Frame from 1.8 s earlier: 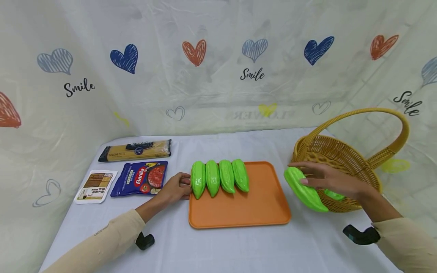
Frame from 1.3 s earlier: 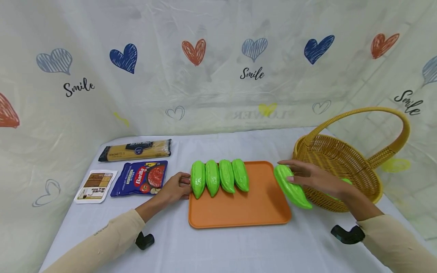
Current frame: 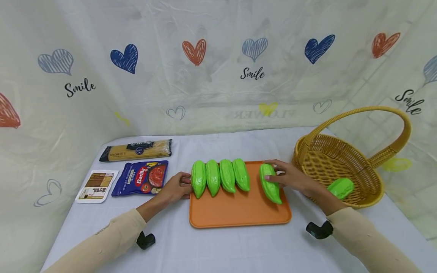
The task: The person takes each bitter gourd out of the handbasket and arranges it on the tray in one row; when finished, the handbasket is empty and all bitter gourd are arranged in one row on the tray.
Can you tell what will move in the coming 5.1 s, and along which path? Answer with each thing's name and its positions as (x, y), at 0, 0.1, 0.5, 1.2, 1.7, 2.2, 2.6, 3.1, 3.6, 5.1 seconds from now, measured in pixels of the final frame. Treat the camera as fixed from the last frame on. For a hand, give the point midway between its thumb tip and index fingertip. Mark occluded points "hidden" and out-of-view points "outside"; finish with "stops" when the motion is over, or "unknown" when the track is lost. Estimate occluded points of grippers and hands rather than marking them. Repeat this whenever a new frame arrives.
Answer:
green bitter gourd: (270, 184) (269, 183) (263, 180) (257, 176) stops
right hand: (270, 170) (268, 170) (263, 167) (257, 163) (255, 163) (256, 162) (260, 160) (265, 157) (281, 160) (337, 164)

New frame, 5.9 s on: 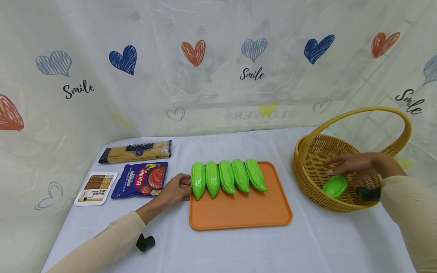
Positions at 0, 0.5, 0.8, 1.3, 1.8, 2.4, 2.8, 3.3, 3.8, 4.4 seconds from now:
green bitter gourd: (335, 187) (328, 184) (326, 183) (324, 181) (323, 177) (326, 175) (328, 171) (331, 169) (332, 174) (318, 181)
right hand: (334, 170) (329, 171) (328, 173) (325, 172) (323, 167) (329, 163) (332, 158) (334, 155) (335, 158) (320, 164)

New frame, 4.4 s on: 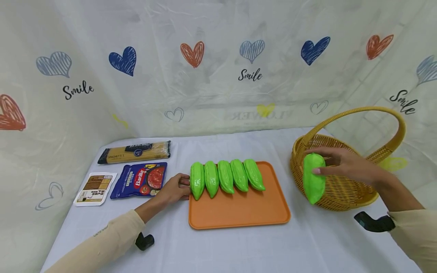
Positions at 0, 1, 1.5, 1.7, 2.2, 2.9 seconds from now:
green bitter gourd: (314, 178) (286, 181) (274, 176) (272, 173) (268, 173) (267, 175)
right hand: (317, 163) (285, 167) (273, 162) (272, 160) (268, 160) (269, 164)

